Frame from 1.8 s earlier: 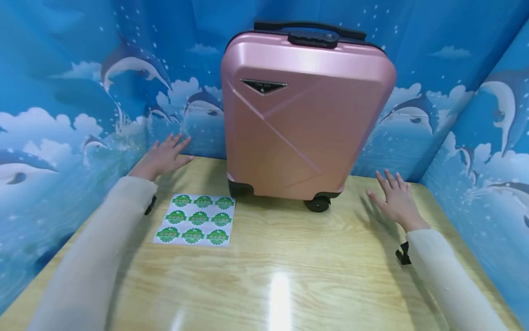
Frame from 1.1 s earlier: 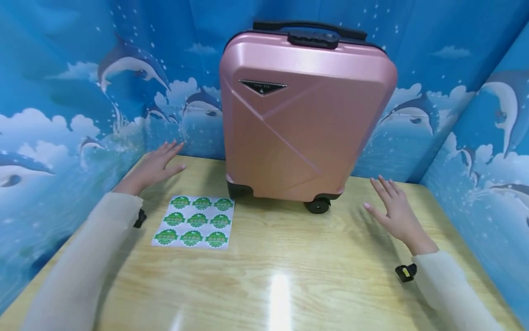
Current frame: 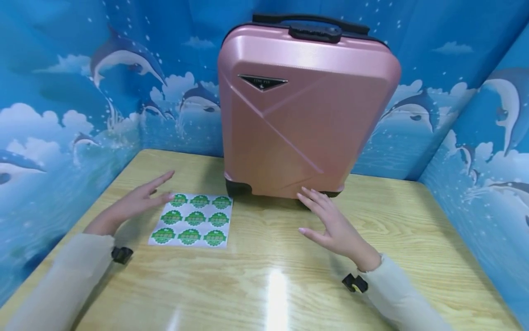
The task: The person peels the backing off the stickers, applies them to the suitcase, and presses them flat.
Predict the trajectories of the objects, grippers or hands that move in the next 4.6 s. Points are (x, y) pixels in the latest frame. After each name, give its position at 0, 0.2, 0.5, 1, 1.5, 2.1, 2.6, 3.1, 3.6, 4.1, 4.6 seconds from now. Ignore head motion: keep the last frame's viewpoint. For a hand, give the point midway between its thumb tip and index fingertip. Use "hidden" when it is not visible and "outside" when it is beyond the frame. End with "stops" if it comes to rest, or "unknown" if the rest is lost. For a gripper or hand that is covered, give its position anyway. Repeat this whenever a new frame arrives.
white sheet of green stickers: (194, 219) (194, 219) (194, 219) (194, 219) (194, 219) (195, 218) (195, 218) (208, 223) (237, 232) (256, 237) (272, 244)
round green sticker: (178, 200) (178, 200) (178, 200) (178, 200) (178, 200) (180, 199) (180, 199) (192, 204) (218, 212) (237, 216) (251, 222)
left hand: (172, 183) (171, 187) (171, 191) (168, 199) (169, 204) (172, 212) (173, 213) (186, 218) (212, 228) (232, 231) (247, 240)
right hand: (298, 212) (283, 215) (266, 215) (233, 218) (219, 219) (217, 218) (219, 222) (232, 227) (262, 237) (283, 243) (299, 249)

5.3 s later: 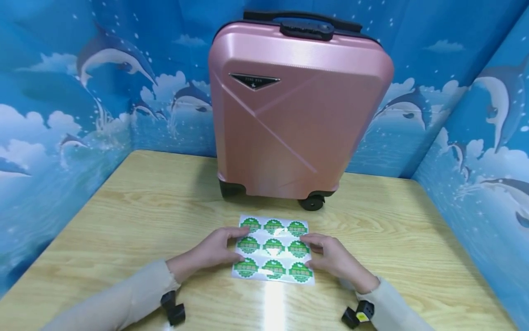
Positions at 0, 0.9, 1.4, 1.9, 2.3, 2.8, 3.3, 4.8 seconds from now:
white sheet of green stickers: (274, 247) (274, 248) (274, 248) (274, 248) (274, 248) (275, 248) (277, 246) (284, 241)
left hand: (247, 245) (243, 231) (239, 219) (241, 218) (241, 219) (242, 220) (243, 223) (248, 226)
right hand: (301, 251) (300, 246) (277, 232) (258, 224) (252, 223) (252, 225) (252, 227) (254, 229)

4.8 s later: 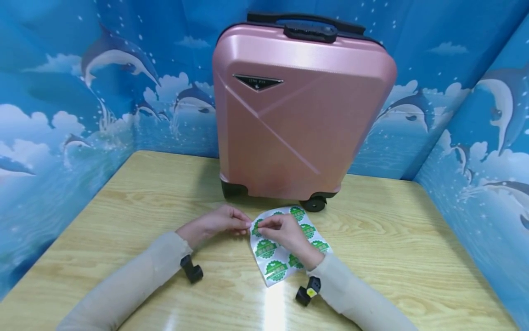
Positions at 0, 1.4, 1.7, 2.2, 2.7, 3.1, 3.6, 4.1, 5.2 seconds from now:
white sheet of green stickers: (286, 243) (289, 244) (289, 245) (290, 246) (290, 246) (290, 246) (291, 247) (287, 253) (276, 253)
round green sticker: (260, 227) (263, 231) (263, 231) (262, 231) (263, 232) (263, 231) (265, 231) (266, 233) (274, 232)
left hand: (250, 227) (255, 233) (256, 234) (256, 233) (256, 233) (255, 233) (255, 232) (250, 230) (243, 218)
right hand: (256, 230) (257, 235) (257, 235) (257, 237) (258, 239) (257, 240) (260, 239) (268, 236) (284, 235)

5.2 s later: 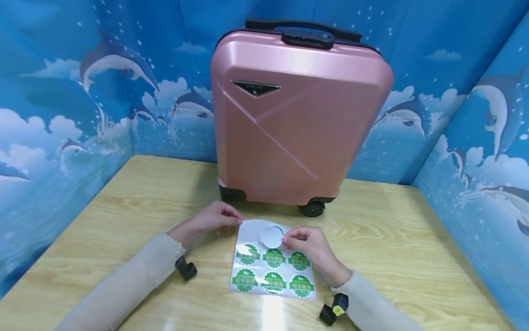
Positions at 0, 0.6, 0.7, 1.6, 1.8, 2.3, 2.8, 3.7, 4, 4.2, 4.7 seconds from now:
round green sticker: (272, 237) (273, 234) (273, 234) (270, 220) (269, 219) (270, 215) (271, 213) (273, 210) (275, 205) (277, 200) (282, 186)
left hand: (241, 223) (241, 220) (243, 222) (268, 222) (270, 218) (270, 216) (269, 218) (263, 208) (266, 202) (268, 197) (270, 187)
right hand: (282, 240) (284, 237) (283, 236) (280, 224) (279, 222) (274, 223) (269, 225) (284, 216) (287, 211) (289, 206) (294, 194)

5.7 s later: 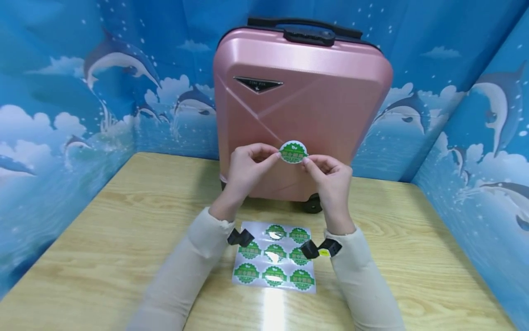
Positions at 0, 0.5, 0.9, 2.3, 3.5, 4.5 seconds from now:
round green sticker: (293, 153) (297, 140) (303, 132) (314, 103) stops
left hand: (279, 155) (283, 141) (288, 134) (299, 105) stops
right hand: (303, 159) (308, 146) (314, 138) (326, 108) stops

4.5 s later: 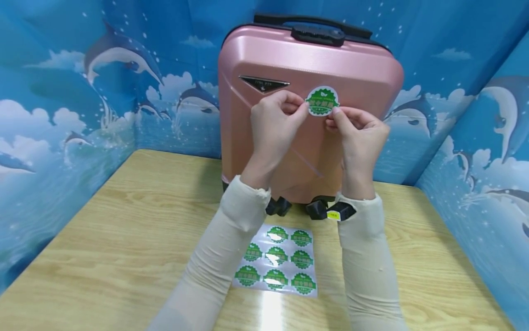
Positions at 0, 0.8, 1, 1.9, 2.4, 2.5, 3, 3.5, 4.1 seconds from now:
left hand: (305, 103) (305, 103) (306, 102) (319, 97) (325, 93) (326, 92) (331, 93) (337, 97) (338, 104)
right hand: (334, 106) (334, 105) (334, 105) (334, 105) (334, 105) (334, 105) (335, 105) (339, 107) (342, 115)

